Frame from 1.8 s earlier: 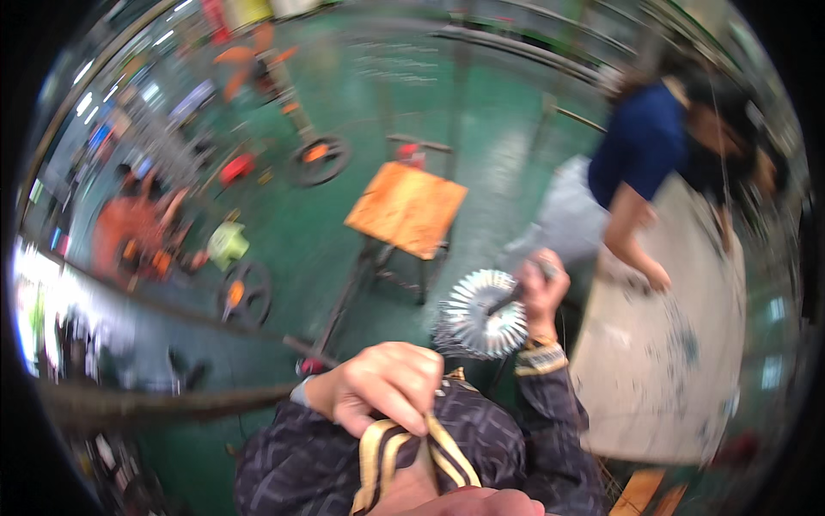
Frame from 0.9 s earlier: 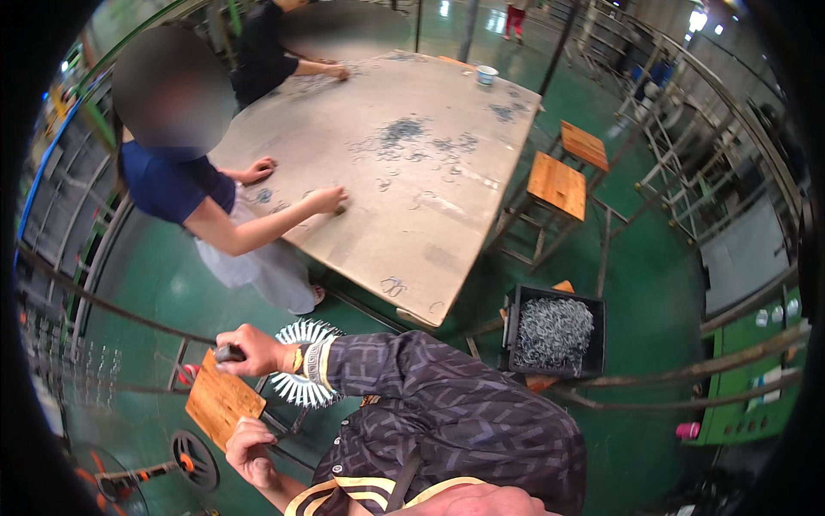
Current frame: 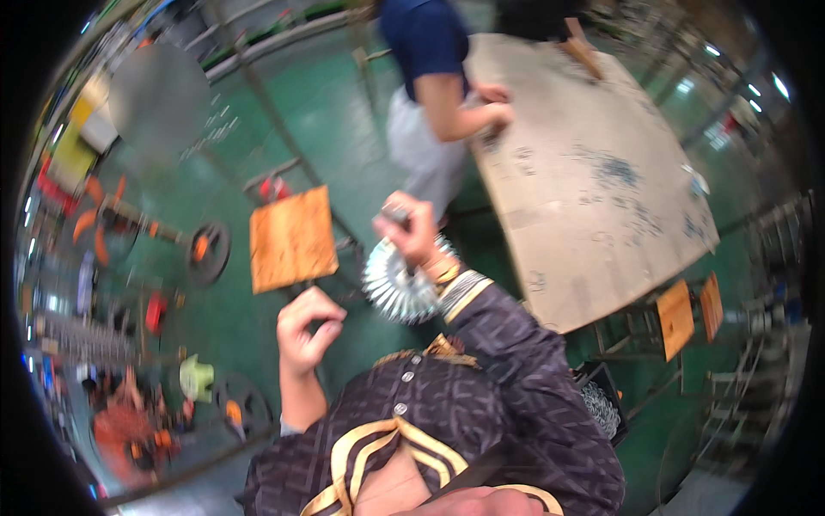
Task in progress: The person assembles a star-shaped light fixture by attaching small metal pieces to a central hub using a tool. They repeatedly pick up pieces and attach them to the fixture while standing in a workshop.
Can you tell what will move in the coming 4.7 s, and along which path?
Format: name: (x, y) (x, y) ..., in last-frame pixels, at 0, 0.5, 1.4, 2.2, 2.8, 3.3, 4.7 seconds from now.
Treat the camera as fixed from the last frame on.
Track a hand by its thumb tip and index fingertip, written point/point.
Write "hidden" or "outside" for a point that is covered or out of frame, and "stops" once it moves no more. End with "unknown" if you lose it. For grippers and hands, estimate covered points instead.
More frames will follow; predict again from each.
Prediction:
round spoked metal rack with handle: (407, 273) (374, 285) (373, 297) (378, 292) (377, 288) (372, 293) (362, 304)
left hand: (340, 326)/(337, 316) (314, 337)/(307, 338) (388, 328)/(383, 322) (400, 314)/(396, 308) (404, 320)/(403, 314) (376, 328)/(375, 322) (375, 314)/(375, 308)
right hand: (374, 222)/(386, 222) (373, 203)/(381, 211) (381, 198)/(387, 210) (398, 195)/(402, 207) (403, 192)/(407, 206) (400, 210)/(404, 219) (391, 262)/(398, 256)

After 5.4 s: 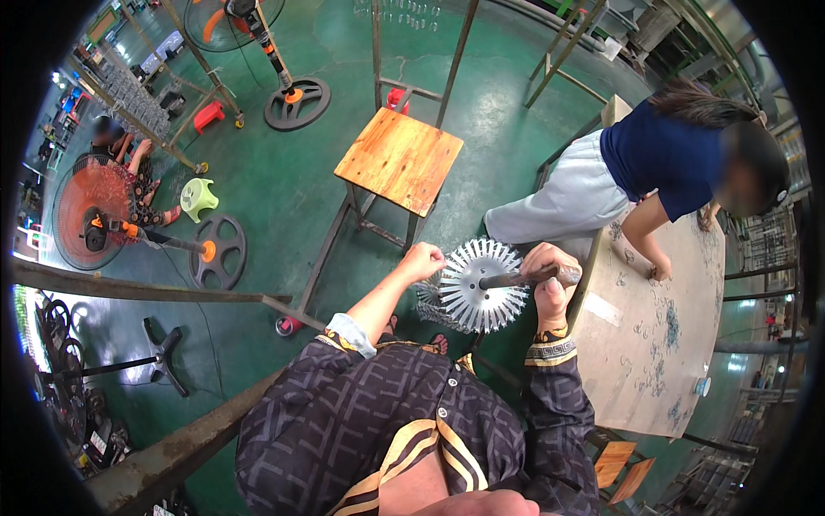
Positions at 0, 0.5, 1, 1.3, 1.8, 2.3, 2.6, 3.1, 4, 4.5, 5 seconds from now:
round spoked metal rack with handle: (483, 284) (489, 285) (489, 288) (502, 294) (532, 308) (527, 307) (525, 305) (523, 305) (528, 303) (528, 303) (483, 293)
left hand: (445, 265)/(441, 262) (445, 290)/(440, 288) (452, 317)/(446, 316) (460, 333)/(450, 332) (454, 343)/(443, 344) (434, 307)/(430, 303) (423, 284)/(422, 281) (421, 286)/(420, 282) (418, 282)/(417, 277) (418, 281)/(417, 276) (424, 278)/(423, 272)
right hand: (549, 282)/(535, 268) (565, 276)/(557, 253) (570, 291)/(559, 258) (571, 304)/(562, 272) (553, 304)/(538, 269) (562, 314)/(536, 279) (559, 317)/(535, 295) (559, 330)/(533, 306) (565, 327)/(537, 304) (562, 328)/(534, 304) (570, 337)/(538, 307)

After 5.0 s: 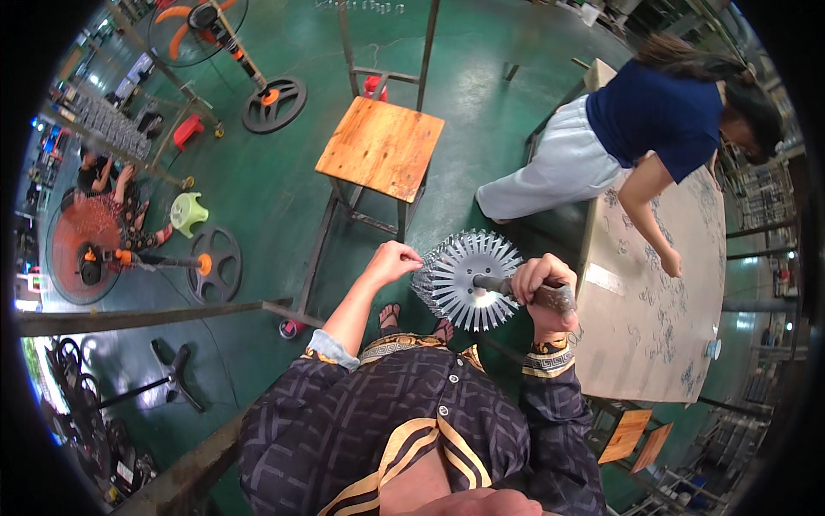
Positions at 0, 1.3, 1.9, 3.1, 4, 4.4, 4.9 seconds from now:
left hand: (418, 265)/(417, 260) (429, 282)/(433, 275) (408, 271)/(408, 266) (440, 312)/(441, 307) (440, 312)/(441, 309) (444, 311)/(445, 306) (439, 316)/(442, 309)
right hand: (572, 320)/(536, 288) (582, 303)/(546, 276) (578, 296)/(547, 270) (577, 273)/(561, 258) (573, 265)/(556, 253) (572, 266)/(559, 254) (571, 288)/(557, 263)

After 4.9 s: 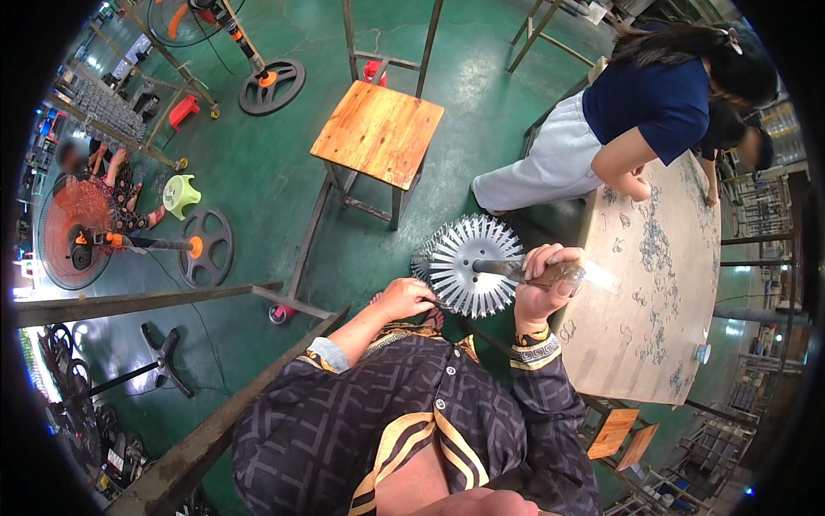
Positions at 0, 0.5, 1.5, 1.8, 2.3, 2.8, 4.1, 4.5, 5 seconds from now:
round spoked metal rack with handle: (476, 266) (469, 269) (457, 281) (459, 279) (467, 275) (465, 276) (471, 273) (472, 266) (472, 264)
left hand: (430, 306)/(433, 299) (420, 269)/(419, 263) (404, 235)/(404, 230) (416, 247)/(422, 240) (426, 252)/(436, 245) (423, 250)/(433, 244) (389, 244)/(391, 238) (397, 274)/(399, 268) (424, 299)/(427, 293)
right hand: (569, 286)/(555, 259) (525, 278)/(543, 264) (508, 307)/(517, 298) (511, 312)/(519, 300) (520, 311)/(529, 300) (515, 313)/(523, 301) (540, 259)/(540, 270) (544, 236)/(542, 250) (549, 233)/(544, 246)

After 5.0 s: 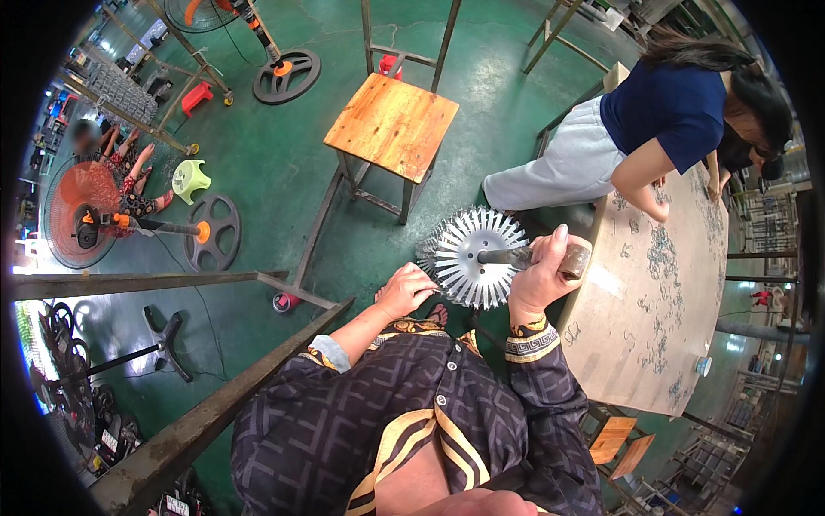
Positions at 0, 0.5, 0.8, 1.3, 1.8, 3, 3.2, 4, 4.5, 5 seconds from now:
left hand: (430, 292)/(433, 287) (435, 297)/(438, 292) (441, 300)/(442, 294) (444, 300)/(444, 292) (416, 253)/(416, 250) (426, 254)/(436, 247) (427, 249)/(434, 244) (403, 234)/(404, 230) (413, 259)/(416, 254) (433, 282)/(435, 278)
right hand: (560, 230)/(555, 243) (562, 231)/(557, 245) (563, 229)/(557, 244) (564, 228)/(558, 245) (562, 234)/(555, 247) (552, 248)/(549, 258) (553, 244)/(549, 258) (571, 238)/(562, 253) (573, 226)/(565, 238) (569, 218)/(561, 233)

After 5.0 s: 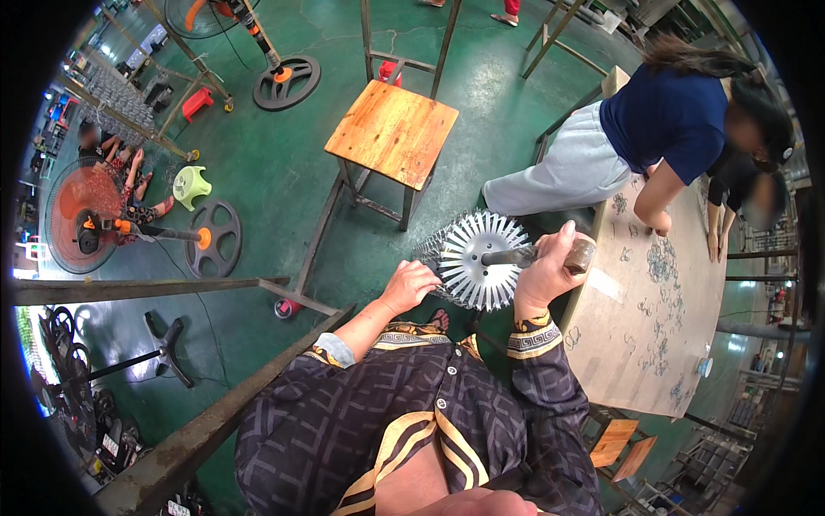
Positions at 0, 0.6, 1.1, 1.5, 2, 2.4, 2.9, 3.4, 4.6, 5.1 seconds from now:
round spoked metal rack with handle: (485, 259) (485, 258) (484, 258) (481, 258) (474, 264) (471, 272) (477, 278) (480, 282) (496, 273) (508, 263)
left hand: (434, 288)/(436, 284) (439, 292)/(438, 287) (440, 291)/(440, 287) (436, 297)/(437, 289) (407, 266)/(405, 264) (416, 239)/(416, 234) (435, 247)/(445, 241) (434, 252)/(448, 250) (468, 245)/(476, 244) (458, 247)/(471, 251)
right hand: (568, 225)/(561, 239) (567, 222)/(559, 237) (566, 220)/(557, 235) (558, 226)/(551, 240) (543, 243)/(541, 258) (527, 271)/(532, 283) (525, 301)/(530, 306) (530, 313)/(536, 316) (500, 349)/(516, 345) (503, 357)/(520, 347)

